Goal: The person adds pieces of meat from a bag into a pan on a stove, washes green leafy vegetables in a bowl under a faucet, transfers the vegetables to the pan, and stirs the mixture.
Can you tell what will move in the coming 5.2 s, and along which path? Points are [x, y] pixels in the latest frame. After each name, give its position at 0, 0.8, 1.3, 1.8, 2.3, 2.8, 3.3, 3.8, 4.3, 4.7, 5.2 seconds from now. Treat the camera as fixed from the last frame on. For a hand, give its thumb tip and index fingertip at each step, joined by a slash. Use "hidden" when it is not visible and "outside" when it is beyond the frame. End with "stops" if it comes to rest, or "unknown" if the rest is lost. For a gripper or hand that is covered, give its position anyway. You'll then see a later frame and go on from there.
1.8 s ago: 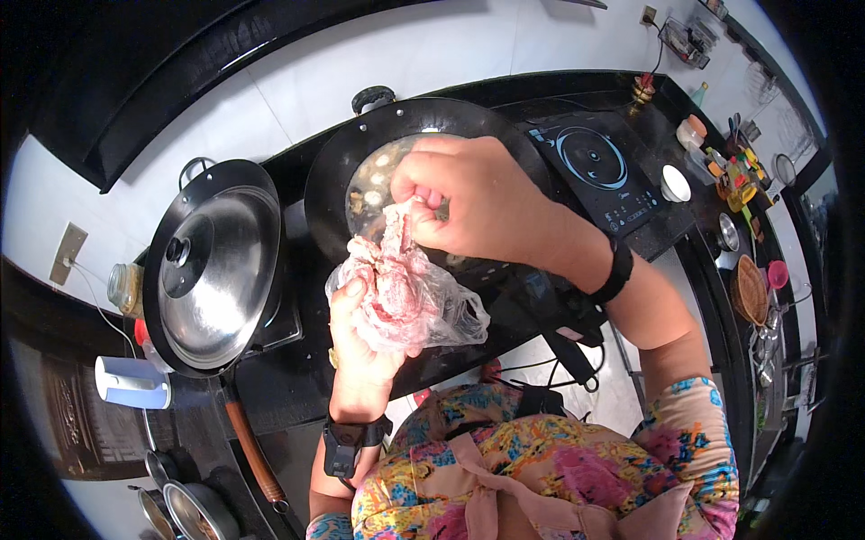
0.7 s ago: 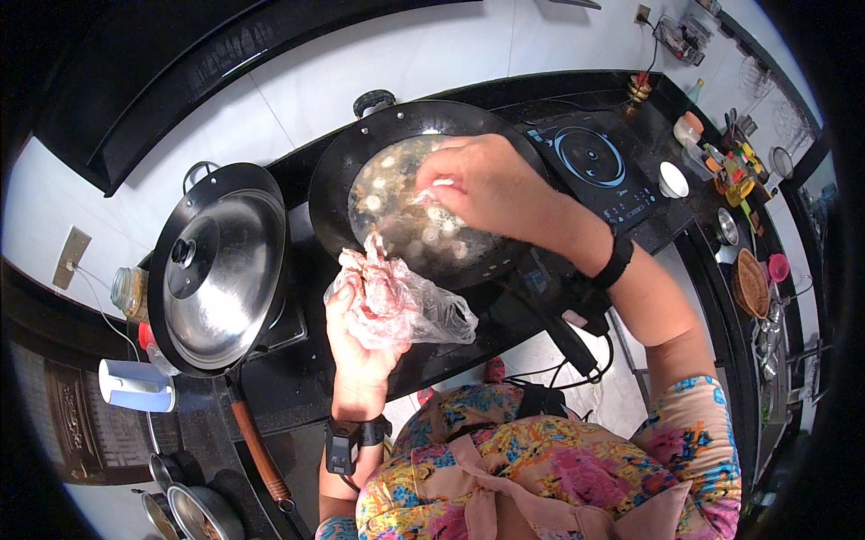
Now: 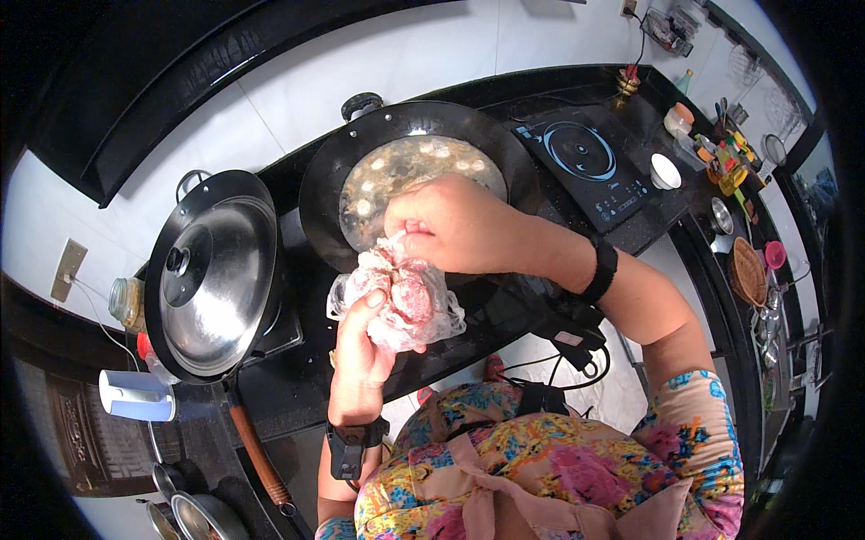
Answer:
clear plastic bag of raw meat: [401, 297] [394, 303] [391, 305] [389, 324] [387, 325] [382, 317] [385, 328] [387, 325] [393, 330] stops
small piece of raw meat: hidden hidden [387, 243] [390, 277] [436, 214] hidden hidden hidden hidden hidden hidden
left hand: [370, 290]/[388, 264] [360, 298]/[377, 268] [356, 302]/[372, 267] [374, 327]/[367, 285] [360, 328]/[354, 284] [364, 323]/[366, 277] [383, 322]/[374, 291] [375, 321]/[372, 288] [386, 325]/[384, 295] [387, 332]/[384, 297] [400, 329]/[393, 289]
right hand: [405, 240]/[408, 238] [398, 251]/[397, 242] [393, 229]/[384, 227] [403, 263]/[392, 256] [438, 203]/[434, 195] [402, 228]/[395, 224] [383, 289]/[367, 277] [431, 201]/[429, 203] [385, 265]/[382, 260] [424, 198]/[420, 191] [410, 298]/[393, 289]

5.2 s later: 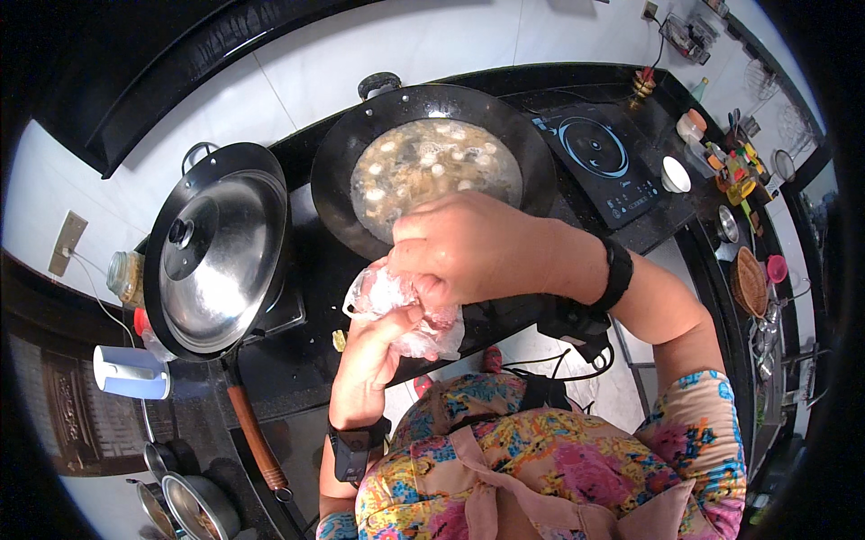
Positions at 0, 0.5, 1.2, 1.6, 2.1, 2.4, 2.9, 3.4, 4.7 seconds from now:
clear plastic bag of raw meat: [408, 308] [410, 308] [401, 305] [398, 303] [390, 297] [394, 293] [392, 291] [395, 298] [395, 300]
strip of raw meat: hidden [410, 261] [454, 188] hidden hidden hidden hidden hidden hidden
left hand: [414, 311]/[407, 270] [399, 290]/[404, 265] [383, 289]/[393, 265] [397, 287]/[389, 263] [391, 291]/[385, 261] [391, 287]/[387, 261] [372, 276]/[380, 254] [389, 290]/[382, 264] [344, 274]/[375, 261]
right hand: [428, 278]/[411, 268] [422, 259]/[406, 255] [471, 173]/[462, 174] [400, 264]/[400, 255] [408, 263]/[397, 244] [404, 251]/[397, 236] [446, 197]/[439, 195] [417, 263]/[411, 258] [402, 262]/[399, 254]

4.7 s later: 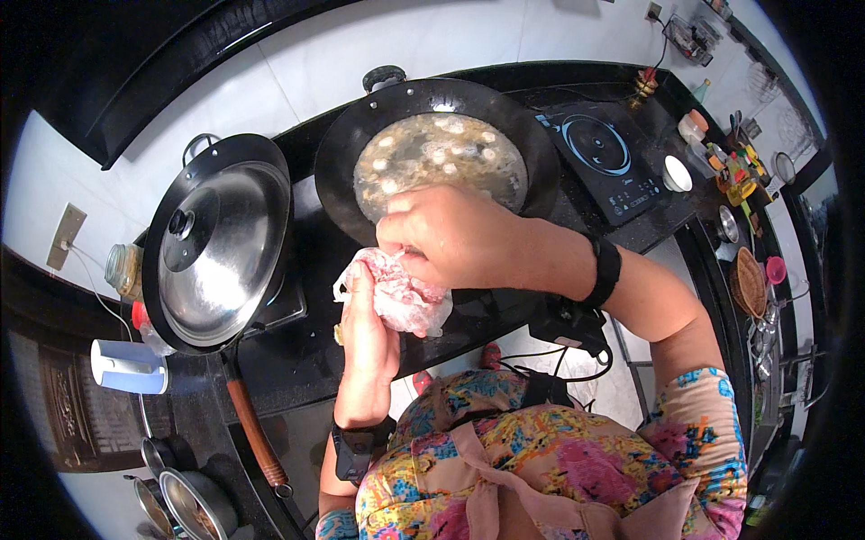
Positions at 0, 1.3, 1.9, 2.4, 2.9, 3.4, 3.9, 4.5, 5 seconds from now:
clear plastic bag of raw meat: [399, 292] [410, 299] [416, 295] [401, 287] [401, 289] [397, 292] [394, 293] [408, 293] [405, 293]
left hand: [347, 265]/[379, 253] [361, 266]/[385, 252] [384, 264]/[401, 249] [364, 270]/[385, 253] [368, 266]/[384, 248] [367, 275]/[385, 251] [357, 277]/[381, 257] [364, 272]/[384, 260] [366, 272]/[386, 258]
right hand: [408, 253]/[405, 244] [415, 257]/[401, 241] [420, 244]/[416, 235] [466, 175]/[451, 165] [419, 246]/[407, 239] [429, 173]/[422, 170] [454, 172]/[436, 164] [426, 235]/[418, 223] [419, 229]/[409, 223]

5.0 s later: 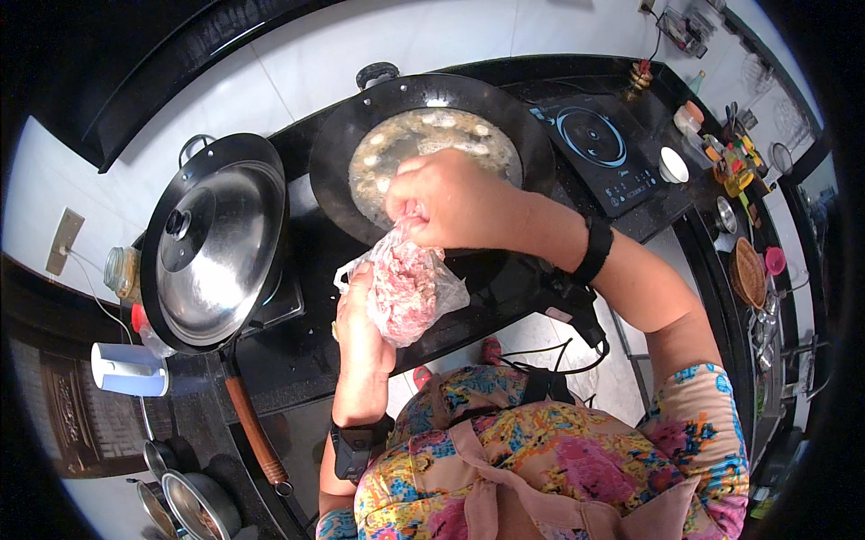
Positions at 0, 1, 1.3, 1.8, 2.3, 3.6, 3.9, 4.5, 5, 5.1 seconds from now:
clear plastic bag of raw meat: [403, 286] [386, 287] [398, 294] [387, 295] [389, 291] [402, 300] [400, 292] [386, 289] [394, 284] [394, 285]
strip of raw meat: hidden hidden hidden hidden hidden hidden hidden hidden [403, 200] [416, 173]
left hand: [363, 265]/[384, 251] [328, 270]/[356, 249] [391, 288]/[379, 251] [356, 286]/[368, 252] [352, 283]/[367, 260] [354, 272]/[371, 256] [353, 271]/[374, 257] [367, 277]/[379, 250] [397, 308]/[379, 254] [395, 311]/[377, 255]
right hand: [416, 221]/[406, 215] [412, 232]/[398, 224] [405, 251]/[398, 241] [455, 160]/[452, 155] [418, 242]/[397, 232] [407, 265]/[392, 252] [411, 209]/[412, 205] [411, 262]/[394, 242] [416, 180]/[418, 177] [430, 150]/[429, 149]

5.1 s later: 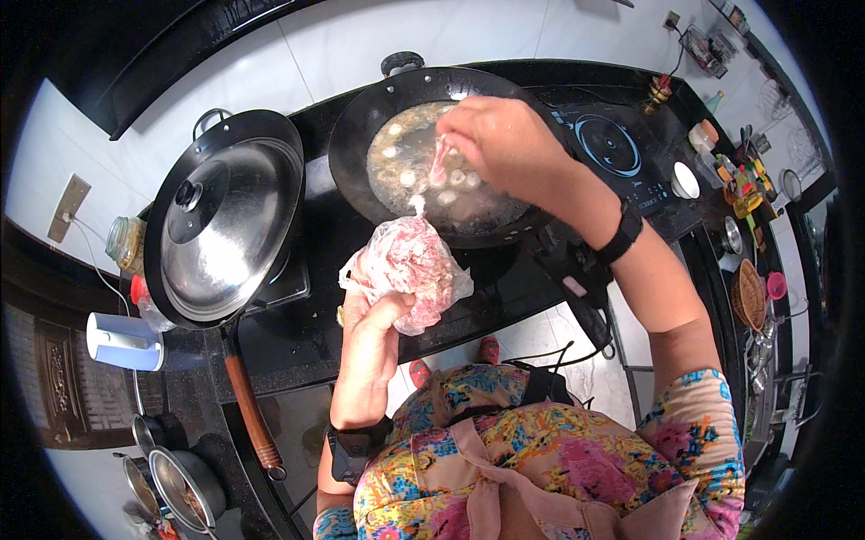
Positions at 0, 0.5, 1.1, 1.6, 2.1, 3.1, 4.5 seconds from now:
clear plastic bag of raw meat: [408, 273] [403, 267] [402, 267] [402, 257] [390, 260] [378, 271] [397, 283]
strip of raw meat: [439, 162] [467, 176] hidden hidden hidden hidden hidden
left hand: [408, 298]/[392, 241] [406, 296]/[383, 238] [405, 301]/[388, 240] [392, 294]/[378, 237] [387, 303]/[364, 238] [373, 317]/[349, 244] [393, 303]/[372, 250]
right hand: [456, 140]/[454, 139] [461, 164]/[443, 145] [423, 198]/[413, 189] [433, 167]/[420, 163] [438, 192]/[418, 183] [482, 159]/[465, 152] [405, 265]/[409, 253]

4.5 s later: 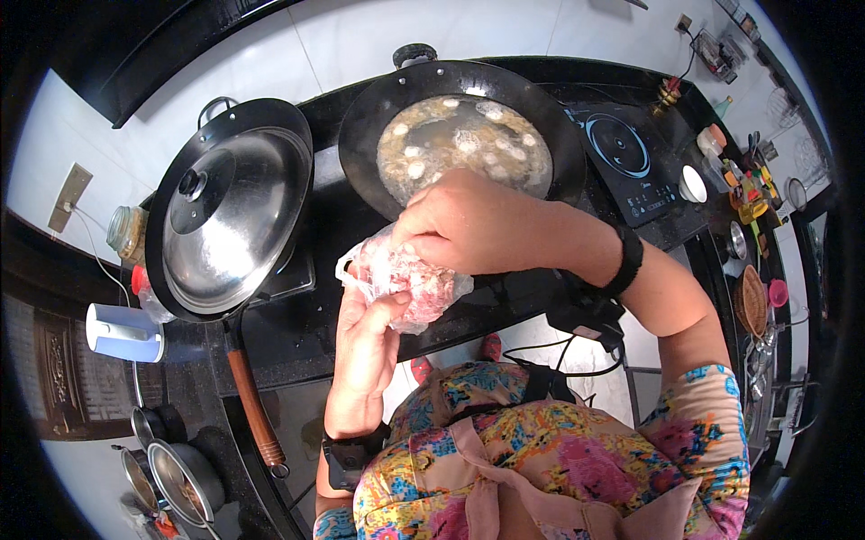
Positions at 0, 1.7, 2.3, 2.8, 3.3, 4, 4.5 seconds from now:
clear plastic bag of raw meat: [408, 279] [410, 279] [415, 262] [398, 285] [422, 278] [404, 301] [375, 348]
left hand: [404, 300]/[383, 245] [404, 311]/[399, 240] [393, 307]/[392, 237] [412, 324]/[413, 257] [408, 313]/[415, 261] [319, 284]/[383, 250] [363, 369]/[357, 292]
right hand: [418, 261]/[422, 248] [421, 259]/[413, 254] [462, 176]/[448, 168] [408, 298]/[392, 279] [417, 228]/[414, 216] [398, 267]/[370, 217] [465, 373]/[453, 376]

